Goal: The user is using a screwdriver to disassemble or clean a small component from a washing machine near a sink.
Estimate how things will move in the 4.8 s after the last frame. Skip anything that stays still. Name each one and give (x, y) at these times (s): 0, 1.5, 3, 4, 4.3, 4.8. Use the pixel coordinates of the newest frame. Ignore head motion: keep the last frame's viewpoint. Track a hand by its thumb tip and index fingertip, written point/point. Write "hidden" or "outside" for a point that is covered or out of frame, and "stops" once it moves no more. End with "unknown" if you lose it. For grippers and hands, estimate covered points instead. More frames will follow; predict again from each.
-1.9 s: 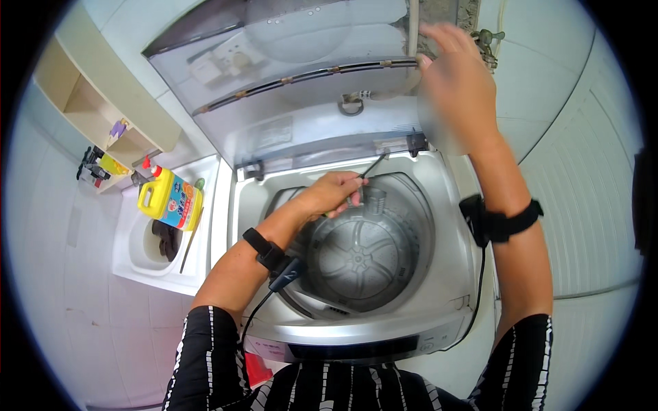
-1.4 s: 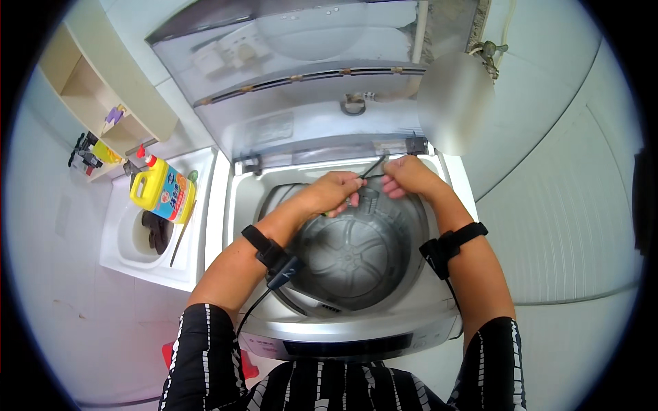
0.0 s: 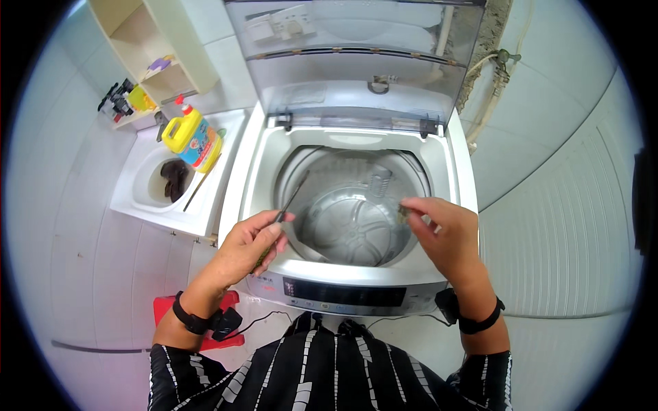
black-handled screwdriver: (283, 214) (158, 219) (157, 196) (151, 194) stops
small grey-green scrap of scouring pad: (403, 212) (166, 223) (180, 181) (209, 187) (206, 185) (213, 190)
left hand: (278, 222)/(292, 216) (165, 229)/(165, 230) (158, 196)/(160, 197) (151, 198)/(150, 196) stops
right hand: (410, 212)/(406, 201) (195, 257)/(193, 247) (179, 180)/(181, 180) (207, 181)/(210, 180) (203, 181)/(208, 180) (209, 183)/(211, 185)

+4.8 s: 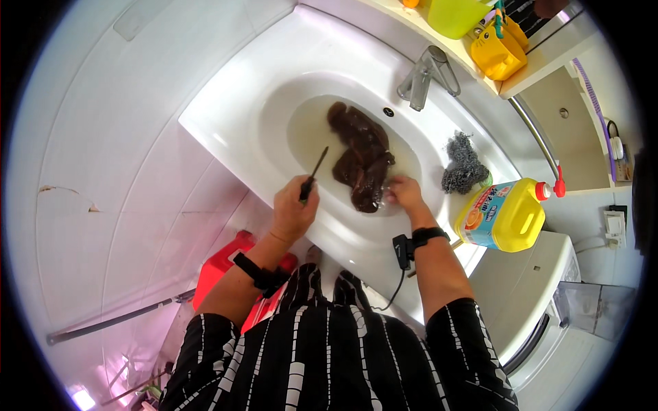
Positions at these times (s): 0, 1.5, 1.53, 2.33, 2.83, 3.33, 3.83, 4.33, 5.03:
black-handled screwdriver: (311, 178) (311, 184) (313, 184) (296, 180) (290, 170) (335, 205) (404, 299) (470, 374) (469, 376)
small grey-green scrap of scouring pad: (386, 192) (383, 186) (384, 184) hidden hidden (382, 239) (408, 323) (473, 378) (492, 363)
left hand: (310, 182)/(305, 177) (311, 188)/(308, 179) (311, 188)/(308, 180) (301, 183)/(300, 181) (300, 176)/(297, 173) (340, 214)/(342, 203) (407, 315)/(403, 313) (469, 379)/(468, 371) (458, 381)/(462, 375)
right hand: (386, 180)/(384, 180) (386, 179)/(384, 177) (385, 178)/(382, 175) (381, 172)/(377, 168) (385, 178)/(383, 175) (390, 239)/(392, 236) (416, 334)/(419, 321) (478, 382)/(477, 372) (495, 368)/(495, 356)

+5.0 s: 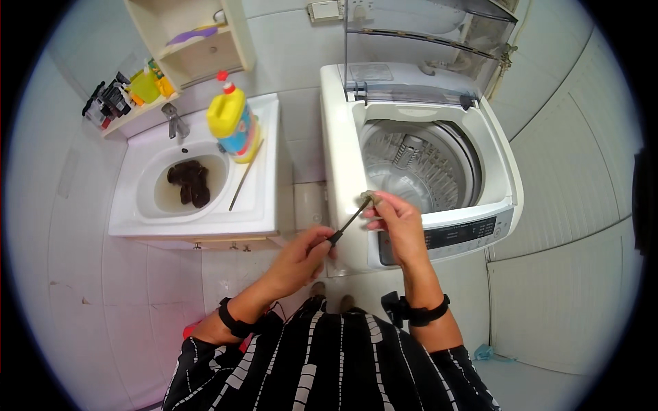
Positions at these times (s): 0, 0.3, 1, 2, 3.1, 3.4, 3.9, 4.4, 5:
black-handled screwdriver: (342, 229) (329, 223) (324, 211) (381, 127) (372, 124) (371, 125) (368, 122) (365, 122) (372, 122)
small grey-green scrap of scouring pad: (368, 197) (351, 194) (344, 184) (393, 97) (376, 105) (375, 106) (371, 102) (369, 102) (374, 101)
left hand: (326, 241)/(334, 234) (315, 238)/(323, 216) (307, 227)/(316, 202) (380, 149)/(375, 134) (374, 139)/(367, 132) (374, 136)/(366, 131) (373, 130)/(364, 123) (370, 131)/(360, 121) (376, 129)/(366, 121)
right hand: (377, 198)/(366, 190) (356, 199)/(350, 182) (343, 182)/(337, 169) (532, 108)/(536, 77) (477, 15)/outside (476, 5)/outside (471, 6)/outside (478, 10)/outside (477, 9)/outside

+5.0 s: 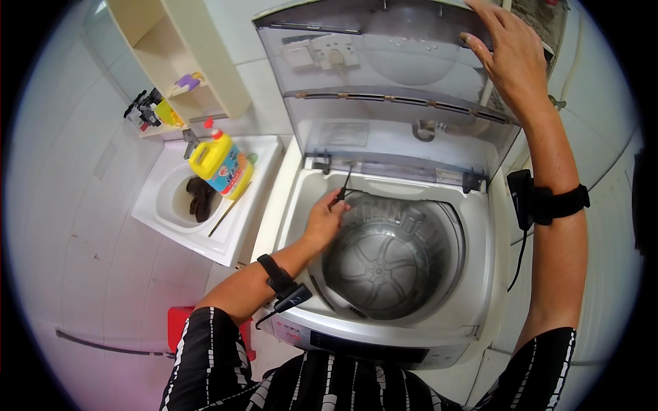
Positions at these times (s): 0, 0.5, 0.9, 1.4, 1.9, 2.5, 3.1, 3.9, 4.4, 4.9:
black-handled screwdriver: (343, 189) (358, 187) (355, 189) (356, 187) (353, 186) (357, 187) (356, 183) (394, 188) (416, 191) (409, 192)
small grey-green scrap of scouring pad: (353, 164) (370, 172) (364, 172) (369, 172) (368, 171) (369, 172) (371, 170) (410, 177) (434, 175) (426, 177)
translucent grey washing machine lid: (396, 99) (396, 98) (399, 99) (399, 100) (399, 98) (399, 101) (398, 101) (402, 102) (409, 103) (408, 103)
left hand: (343, 199)/(341, 185) (349, 195)/(352, 186) (352, 197)/(352, 188) (349, 194)/(351, 183) (348, 192)/(351, 182) (353, 193)/(357, 182) (350, 188)/(354, 179) (388, 192)/(394, 186) (409, 195)/(416, 189) (407, 197)/(409, 187)

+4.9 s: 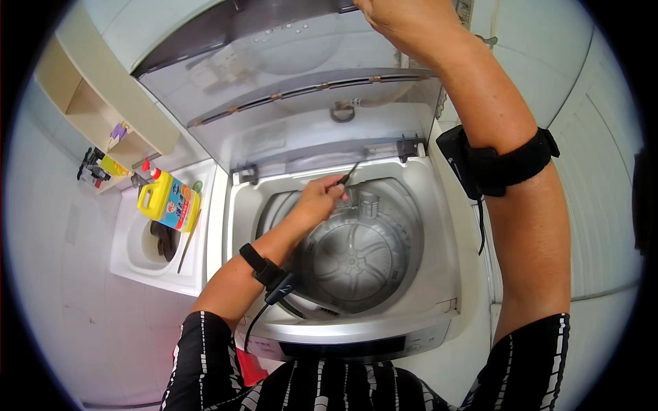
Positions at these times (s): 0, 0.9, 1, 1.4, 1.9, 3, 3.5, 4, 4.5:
black-handled screwdriver: (347, 178) (358, 183) (354, 179) (350, 180) (357, 176) (357, 173) (355, 175) (334, 180) (333, 179)
small grey-green scrap of scouring pad: (360, 158) (371, 156) (367, 153) (360, 161) (373, 154) (377, 156) (379, 155) (350, 162) (349, 162)
left hand: (344, 184)/(347, 173) (350, 193)/(354, 182) (351, 188)/(354, 176) (347, 187)/(347, 174) (352, 183)/(355, 169) (349, 182)/(356, 169) (350, 182)/(358, 169) (327, 188)/(332, 175) (327, 188)/(332, 175)

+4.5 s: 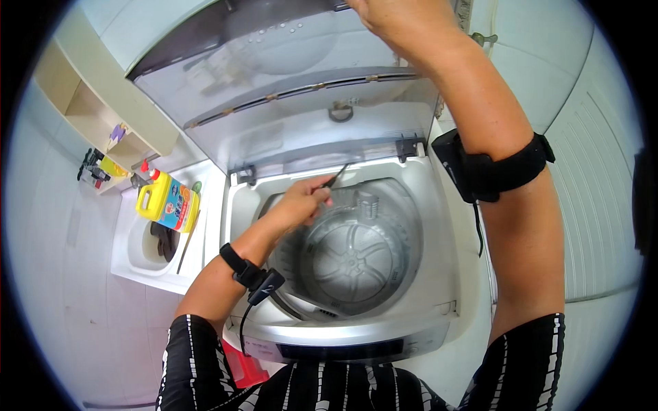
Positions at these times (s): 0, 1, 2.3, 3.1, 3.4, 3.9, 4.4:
black-handled screwdriver: (333, 180) (341, 178) (331, 180) (321, 184) (296, 190) (301, 189) (309, 186)
small grey-green scrap of scouring pad: (349, 162) (355, 162) (344, 164) (341, 166) (315, 170) (321, 170) (329, 168)
left hand: (327, 188)/(332, 175) (334, 185)/(343, 173) (325, 189)/(333, 176) (313, 192)/(320, 180) (290, 199)/(297, 186) (297, 197)/(303, 184) (303, 195)/(308, 182)

